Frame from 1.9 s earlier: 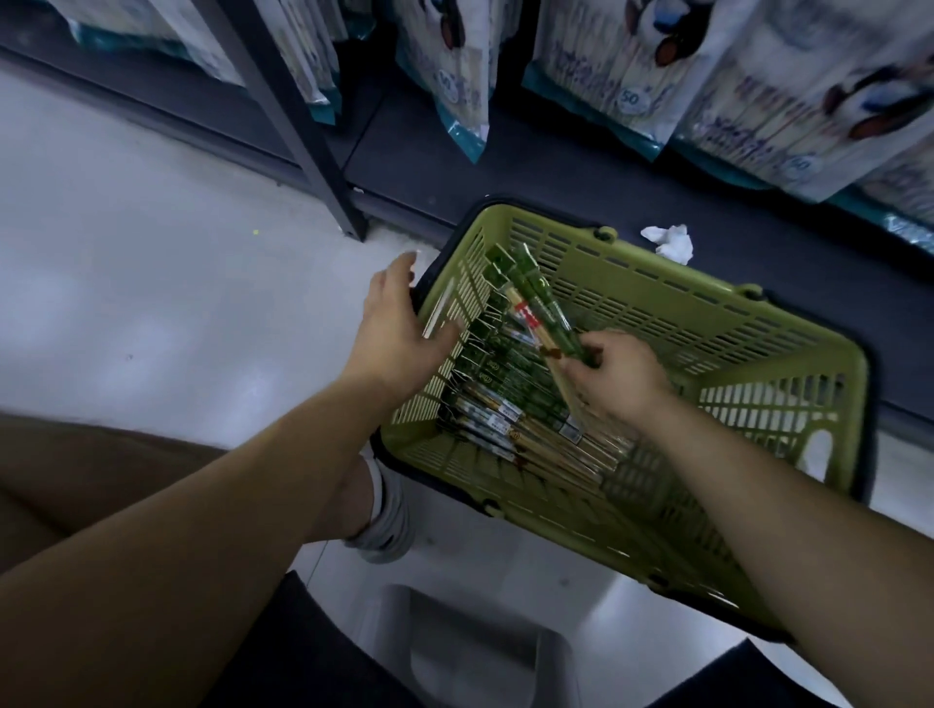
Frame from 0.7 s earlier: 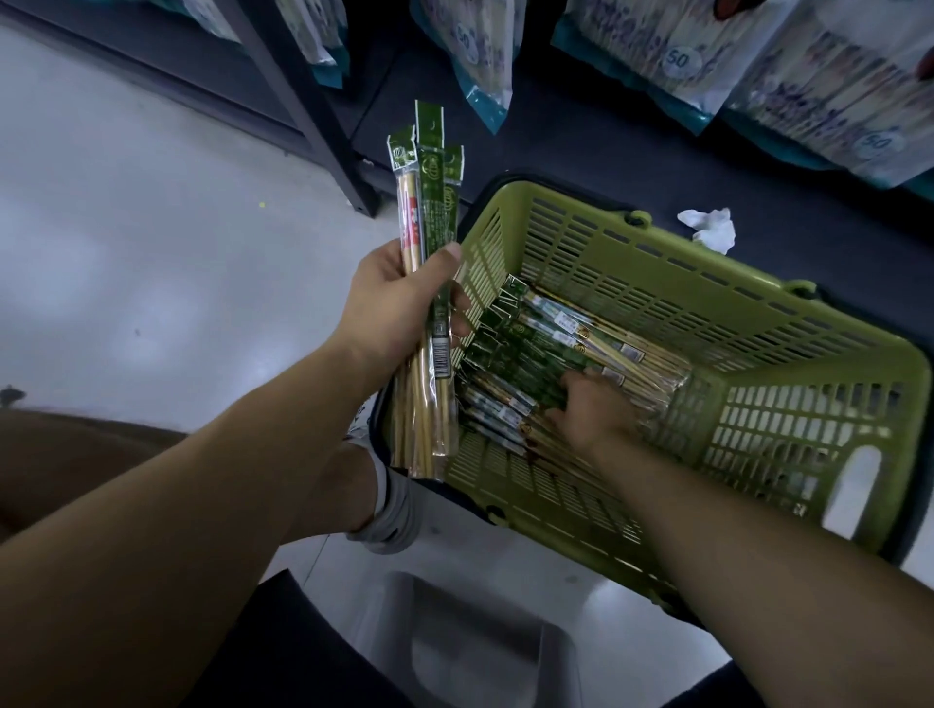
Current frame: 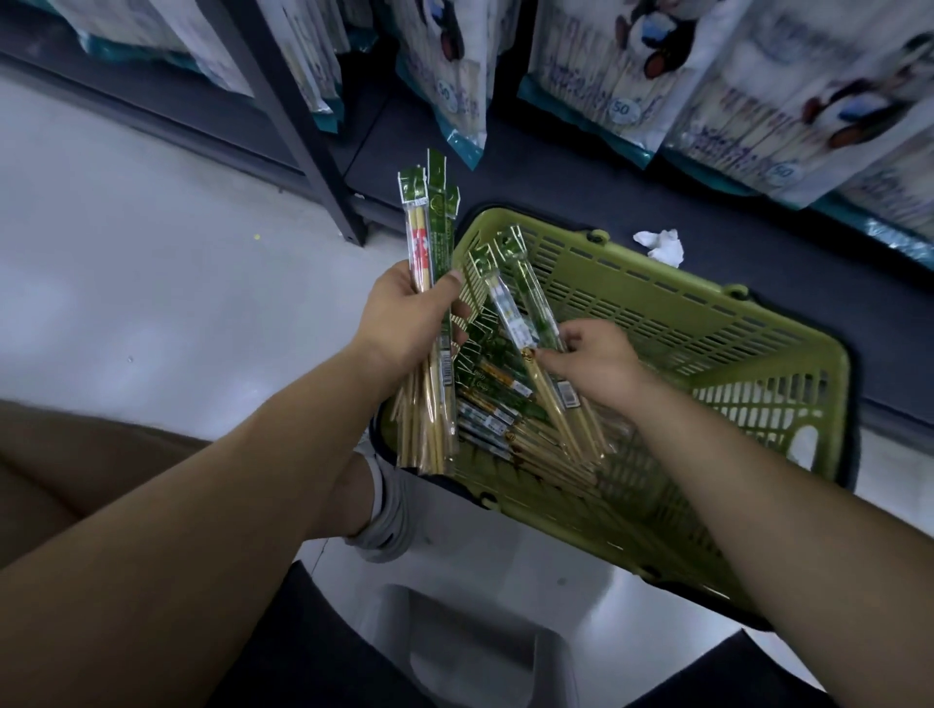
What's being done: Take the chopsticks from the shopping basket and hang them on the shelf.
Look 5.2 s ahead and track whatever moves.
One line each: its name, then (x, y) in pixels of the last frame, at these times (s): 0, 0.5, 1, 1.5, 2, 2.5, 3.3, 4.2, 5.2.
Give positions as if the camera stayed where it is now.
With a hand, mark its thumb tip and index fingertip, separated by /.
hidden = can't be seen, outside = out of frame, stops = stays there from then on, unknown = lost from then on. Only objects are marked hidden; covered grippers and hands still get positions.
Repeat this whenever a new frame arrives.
bundle of green chopstick packs: (430, 314) (461, 315) (419, 299) (422, 303) (421, 300) (425, 301) (544, 192) hidden hidden
small bunch of green chopstick packs: hidden hidden hidden hidden (537, 394) (553, 380) hidden hidden hidden
left hand: (456, 272)/(451, 281) (490, 257)/(492, 278) (449, 246)/(442, 266) (451, 256)/(434, 273) (449, 255)/(431, 272) (453, 255)/(434, 271) (646, 81)/(547, 100) unknown
right hand: (536, 356)/(545, 358) (468, 304)/(478, 308) (513, 305)/(504, 318) (546, 397)/(561, 356) (538, 399)/(552, 376) (563, 380)/(570, 365) (560, 233)/(626, 261) unknown

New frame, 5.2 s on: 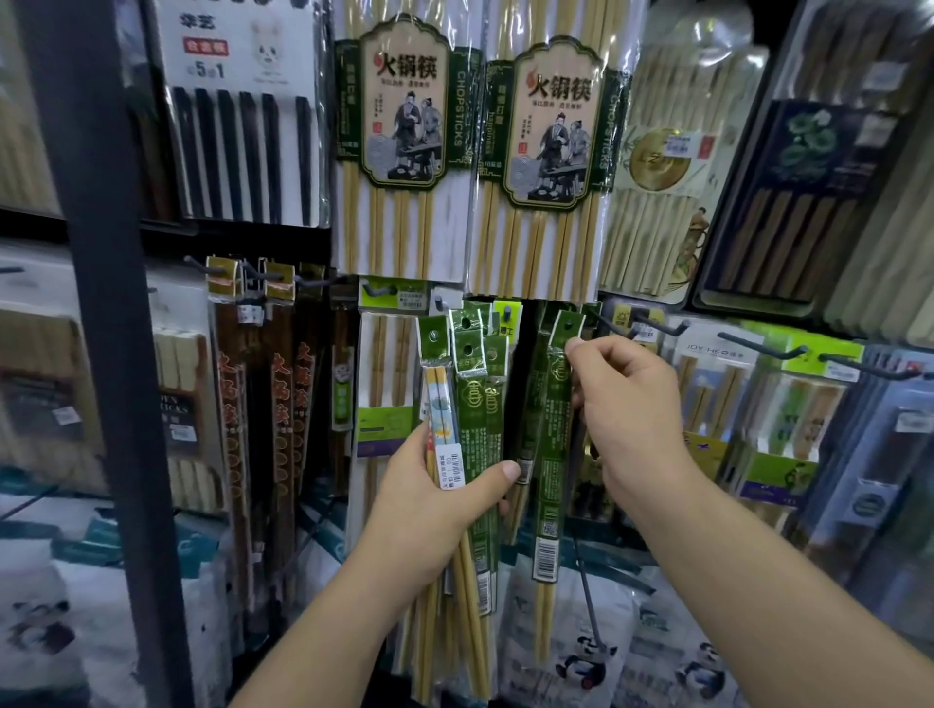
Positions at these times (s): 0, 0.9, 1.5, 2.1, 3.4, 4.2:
green chopstick pack: (553, 474) (553, 468) (541, 416) hidden hidden hidden
green chopstick pack: hidden hidden (499, 496) (534, 458) hidden hidden
green chopstick pack: hidden hidden hidden hidden (512, 472) (540, 475)
left hand: (519, 472)/(459, 445) (533, 477)/(473, 449) (527, 481)/(481, 450) (496, 448)/(478, 444) (516, 468)/(511, 448) (483, 459)/(485, 495)
right hand: (569, 339)/(570, 375) (572, 336)/(569, 373) (569, 355)/(559, 388) (571, 334)/(557, 366) (517, 370)/(518, 386) (553, 345)/(556, 372)

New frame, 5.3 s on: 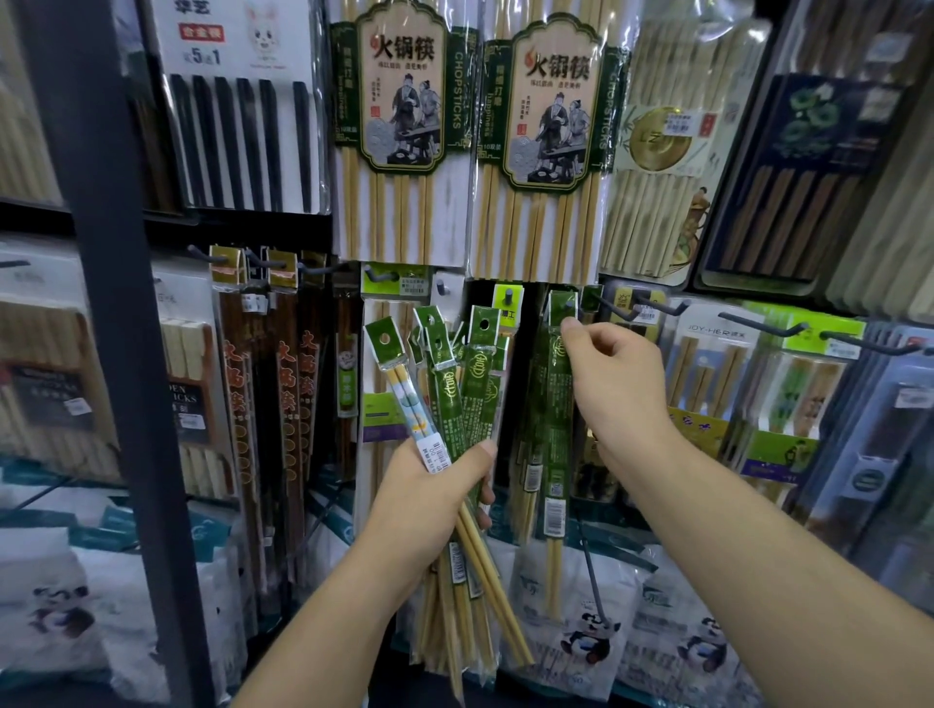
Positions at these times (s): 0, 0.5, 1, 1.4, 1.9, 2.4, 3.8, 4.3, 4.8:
green chopstick pack: (558, 450) (544, 412) hidden hidden hidden hidden hidden hidden hidden
green chopstick pack: hidden (497, 463) (531, 441) (538, 440) (556, 436) (552, 405) hidden hidden hidden
green chopstick pack: hidden hidden (475, 441) (474, 440) (474, 437) (501, 450) (540, 413) stops
blue-patterned chopstick pack: hidden hidden hidden hidden hidden hidden (463, 457) (485, 455) (518, 450)
left hand: (487, 442)/(484, 471) (504, 443)/(503, 442) (486, 433)/(493, 469) (483, 435)/(490, 472) (485, 434)/(484, 462) (509, 453)/(504, 463) (480, 431)/(486, 472) (502, 448)/(501, 466) (464, 427)/(465, 427)
right hand: (573, 316)/(566, 364) (528, 355)/(520, 371) (565, 326)/(552, 350) (576, 311)/(559, 340) (573, 315)/(561, 351) (547, 360)/(531, 376) (575, 323)/(567, 351) (502, 382)/(510, 401) (561, 352)/(564, 361)

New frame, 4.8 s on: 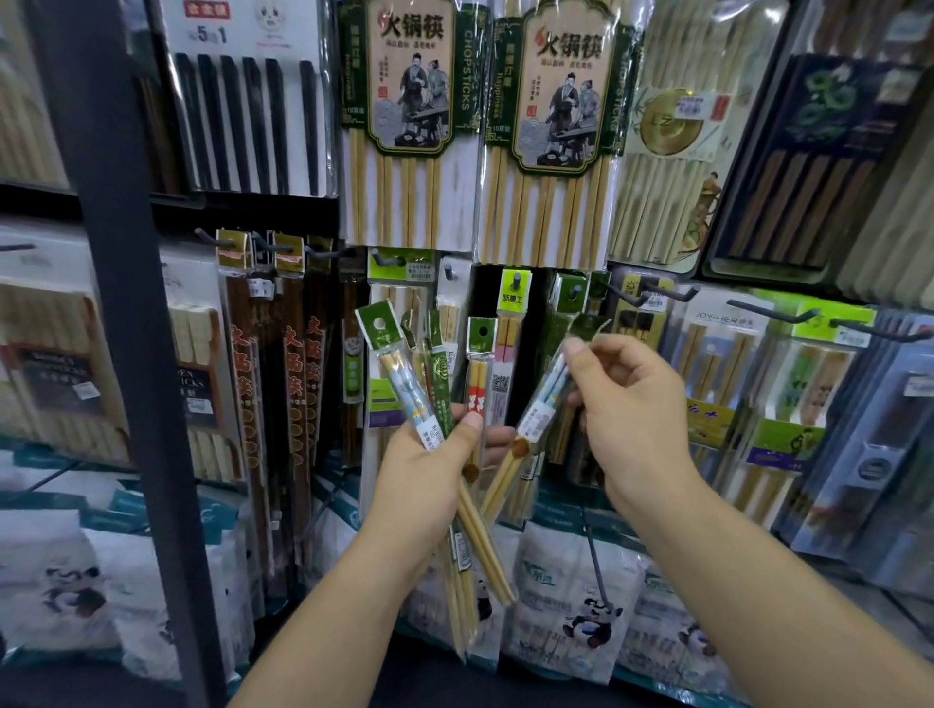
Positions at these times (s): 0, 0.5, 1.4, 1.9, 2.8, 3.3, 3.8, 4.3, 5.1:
bundle of green chopstick packs: (441, 467) (438, 467) (444, 466) (446, 466) (449, 470) (449, 469) (460, 492) (449, 481) (454, 479)
blue-patterned chopstick pack: (525, 435) (541, 411) (574, 422) (561, 417) hidden hidden hidden hidden hidden
red-patterned chopstick pack: (473, 453) (467, 460) (475, 463) (479, 457) (531, 427) (553, 428) (550, 409) (550, 409) hidden
green chopstick pack: hidden hidden hidden hidden hidden hidden (471, 470) (516, 452) (561, 436)
left hand: (471, 412)/(472, 412) (465, 422)/(468, 422) (471, 422)/(470, 418) (479, 422)/(475, 415) (490, 431)/(499, 436) (494, 431)/(489, 448) (479, 412)/(480, 437) (470, 409)/(492, 442) (478, 416)/(485, 445)
right hand: (570, 338)/(573, 347) (602, 304)/(594, 319) (592, 288)/(583, 337) (573, 299)/(567, 328) (570, 316)/(559, 336) (586, 296)/(569, 322) (583, 321)/(581, 344) (535, 339)/(529, 353) (591, 303)/(582, 349)

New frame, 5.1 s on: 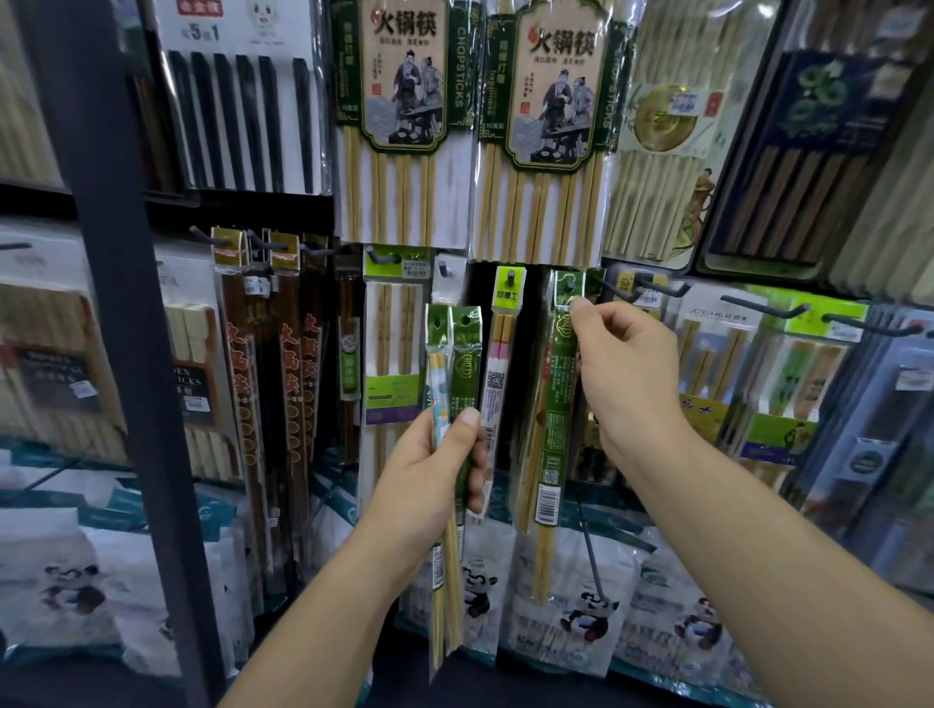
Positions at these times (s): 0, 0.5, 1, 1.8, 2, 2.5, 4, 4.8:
green chopstick pack: (556, 431) (544, 404) hidden hidden hidden hidden hidden hidden
green chopstick pack: (461, 453) (478, 455) (548, 436) (545, 399) (546, 400) (546, 400) hidden hidden
blue-patterned chopstick pack: hidden hidden hidden (474, 477) (485, 478) (501, 468) (545, 414) hidden
green chopstick pack: hidden hidden hidden (447, 494) (456, 495) (463, 494) (497, 480) (542, 439)
left hand: (473, 411)/(480, 440) (492, 419)/(489, 434) (477, 419)/(484, 437) (477, 414)/(485, 427) (499, 419)/(500, 428) (500, 420)/(522, 418) (513, 407)/(522, 419) (547, 424)/(546, 393)
right hand: (585, 299)/(576, 345) (538, 335)/(533, 356) (577, 300)/(564, 324) (583, 313)/(587, 350) (545, 334)/(541, 351) (541, 333)/(526, 358) (566, 317)/(548, 344) (584, 294)/(573, 329)

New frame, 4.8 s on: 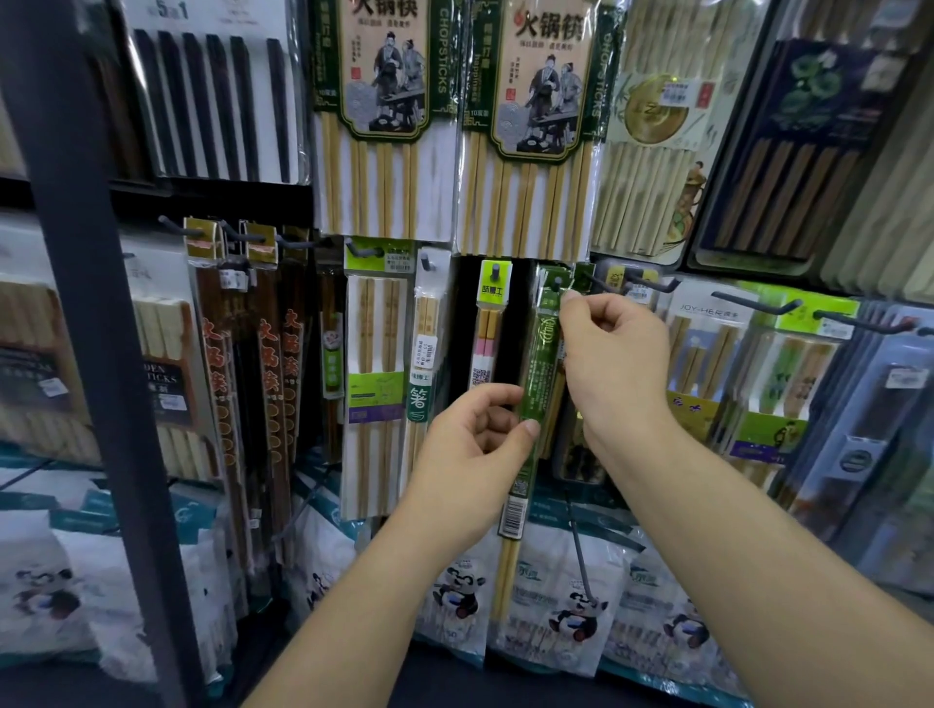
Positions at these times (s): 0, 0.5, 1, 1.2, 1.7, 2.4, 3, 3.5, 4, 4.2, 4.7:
green chopstick pack: (528, 438) (531, 408) (529, 393) (532, 389) (525, 377) (527, 360) hidden hidden hidden hidden hidden
left hand: (533, 423)/(532, 391) (537, 360)/(526, 340) (546, 304)/(528, 304) (547, 299)/(525, 305) (542, 316)/(509, 322) (485, 672)/(476, 648) outside outside outside outside outside
right hand: (571, 288)/(559, 325) (549, 372)/(553, 330) (532, 354)/(550, 314) (534, 351)/(550, 312) (538, 364)/(538, 336) (514, 702)/(512, 699) outside outside outside outside outside

